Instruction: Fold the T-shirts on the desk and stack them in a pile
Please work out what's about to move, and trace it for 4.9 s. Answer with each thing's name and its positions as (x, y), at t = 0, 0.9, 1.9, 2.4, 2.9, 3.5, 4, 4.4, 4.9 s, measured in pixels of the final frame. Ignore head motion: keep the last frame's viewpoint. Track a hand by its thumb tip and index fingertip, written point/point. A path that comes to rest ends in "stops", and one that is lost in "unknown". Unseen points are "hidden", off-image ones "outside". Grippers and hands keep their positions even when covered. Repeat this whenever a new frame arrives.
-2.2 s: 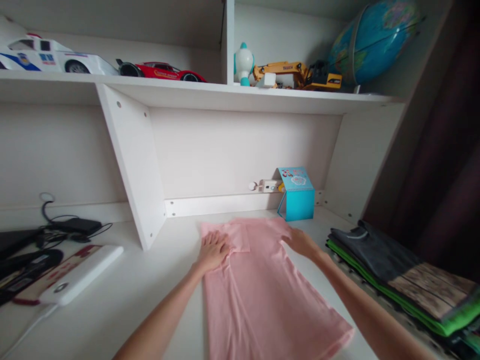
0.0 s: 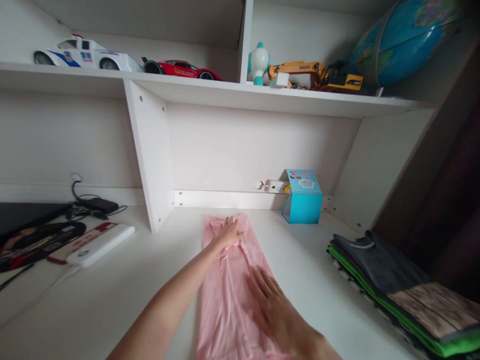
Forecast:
pink T-shirt with dark lettering: (236, 280) (237, 290) (257, 355) (245, 280) (244, 283) (245, 281) (247, 275) (246, 274) (270, 263)
left hand: (242, 233)/(240, 221) (247, 322)/(240, 276) (206, 356)/(208, 352) (216, 243)/(219, 241) (212, 250)/(215, 242) (212, 252)/(212, 248) (215, 239)/(218, 238) (215, 243)/(221, 244) (221, 235)/(229, 234)

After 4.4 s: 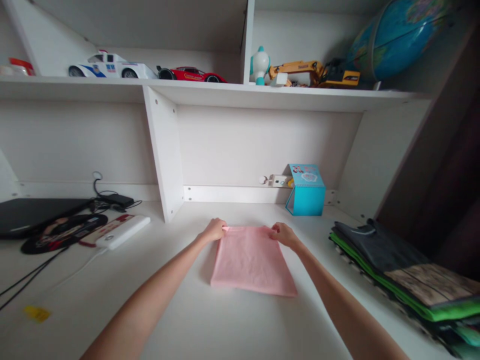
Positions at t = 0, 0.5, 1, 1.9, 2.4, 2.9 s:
pink T-shirt with dark lettering: (252, 260) (272, 239) (260, 275) (256, 287) (256, 285) (254, 279)
left hand: (223, 233)/(228, 234) (228, 221)/(235, 220) (287, 349)/(297, 315) (235, 235)/(230, 240) (233, 235)/(227, 234) (224, 242)/(227, 228)
right hand: (271, 234)/(273, 234) (287, 284)/(277, 280) (272, 253)/(265, 239) (284, 245)/(283, 249) (280, 243)/(278, 240) (276, 241)/(274, 233)

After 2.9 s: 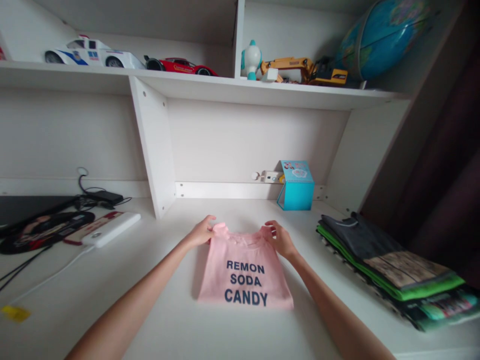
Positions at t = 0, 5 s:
pink T-shirt with dark lettering: (245, 270) (76, 243)
right hand: (266, 234)/(265, 226) (189, 218)/(190, 217)

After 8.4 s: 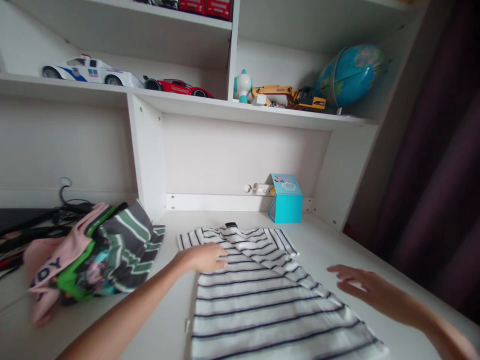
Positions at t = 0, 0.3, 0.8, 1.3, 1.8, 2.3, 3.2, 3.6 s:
white T-shirt with black stripes: (259, 295) (261, 288) (258, 273) (254, 275) (256, 272) (252, 271) (252, 272) (258, 282)
left hand: (227, 265)/(231, 259) (223, 247)/(220, 236) (225, 247)/(220, 233) (227, 247)/(220, 236) (244, 232)/(241, 225) (244, 233)/(240, 223) (243, 234)/(240, 225) (225, 231)/(224, 222)
right hand: (331, 278)/(321, 272) (292, 246)/(290, 241) (304, 225)/(301, 224) (253, 247)/(254, 235) unknown

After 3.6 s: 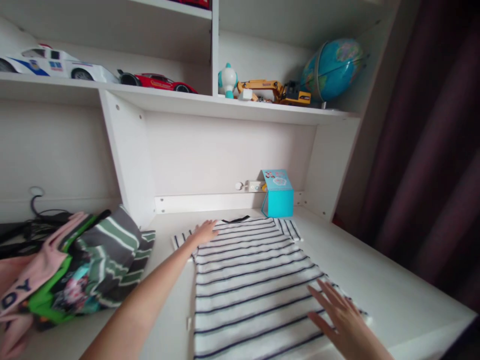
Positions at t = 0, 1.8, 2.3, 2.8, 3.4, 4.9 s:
white T-shirt with black stripes: (253, 280) (277, 277) (277, 274) (274, 271) (267, 275) (257, 272)
left hand: (218, 232)/(217, 222) (224, 218)/(226, 214) (215, 224)/(216, 224) (225, 229)/(228, 222) (235, 241)/(236, 234) (235, 224)/(236, 222)
right hand: (307, 312)/(302, 288) (252, 331)/(247, 313) (229, 336)/(223, 320) (260, 298)/(255, 261) (288, 231)/(294, 232) (303, 308)/(293, 301)

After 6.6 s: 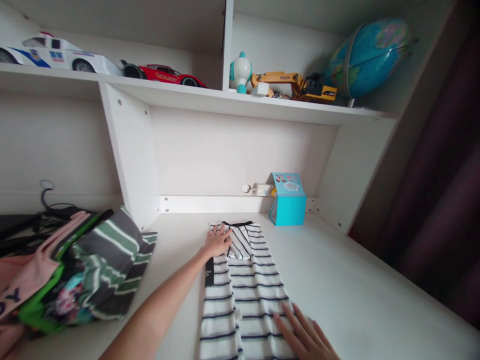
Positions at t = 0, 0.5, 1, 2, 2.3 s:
white T-shirt with black stripes: (244, 286) (249, 296) (256, 310) (254, 239) (267, 247)
left hand: (231, 238)/(232, 228) outside/(248, 339) (211, 322)/(212, 323) (225, 219)/(228, 213) (215, 235)/(224, 230)

